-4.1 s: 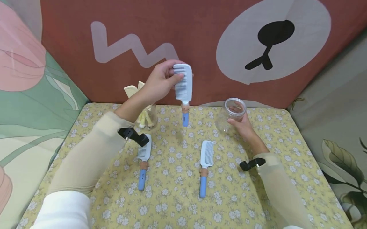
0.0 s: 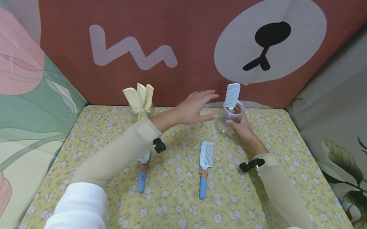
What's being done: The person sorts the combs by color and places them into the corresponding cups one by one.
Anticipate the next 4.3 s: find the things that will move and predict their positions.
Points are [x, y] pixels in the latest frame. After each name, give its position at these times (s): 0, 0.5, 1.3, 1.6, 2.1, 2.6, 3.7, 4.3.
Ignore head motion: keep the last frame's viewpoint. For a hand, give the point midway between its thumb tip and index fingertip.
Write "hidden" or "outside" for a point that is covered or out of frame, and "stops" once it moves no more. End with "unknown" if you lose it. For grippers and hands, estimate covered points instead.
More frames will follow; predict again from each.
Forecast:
light blue comb with blue handle: [143, 164] [143, 164] [143, 164] [143, 164] [143, 163] [141, 164] [140, 159] [150, 152]
left hand: [219, 106] [205, 126] [171, 144] [162, 148] [150, 149] [139, 147] [136, 144] [150, 138]

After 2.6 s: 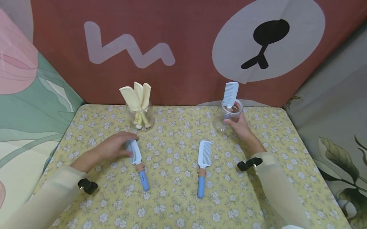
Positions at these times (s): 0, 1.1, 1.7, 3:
light blue comb with blue handle: [138, 163] [137, 159] [147, 152] [197, 97]
left hand: [137, 147] [133, 144] [148, 138] [203, 82]

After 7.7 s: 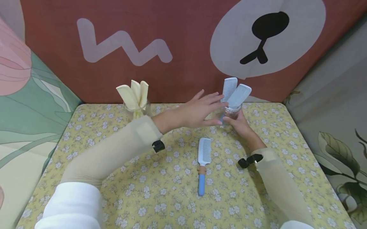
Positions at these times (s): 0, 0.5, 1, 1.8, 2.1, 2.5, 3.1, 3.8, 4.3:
light blue comb with blue handle: [202, 165] [202, 165] [202, 165] [200, 165] [199, 167] [201, 159] [206, 153] [205, 141] [210, 116]
left hand: [226, 114] [219, 136] [210, 154] [210, 148] [204, 146] [206, 138] [211, 130] [213, 121] [218, 95]

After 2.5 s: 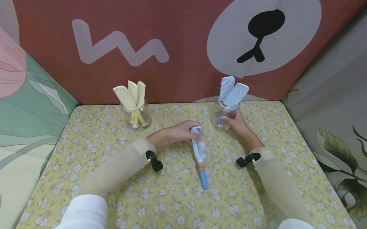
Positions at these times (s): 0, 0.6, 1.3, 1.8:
light blue comb with blue handle: [200, 158] [204, 153] [203, 141] [207, 115]
left hand: [204, 138] [209, 129] [210, 120] [216, 95]

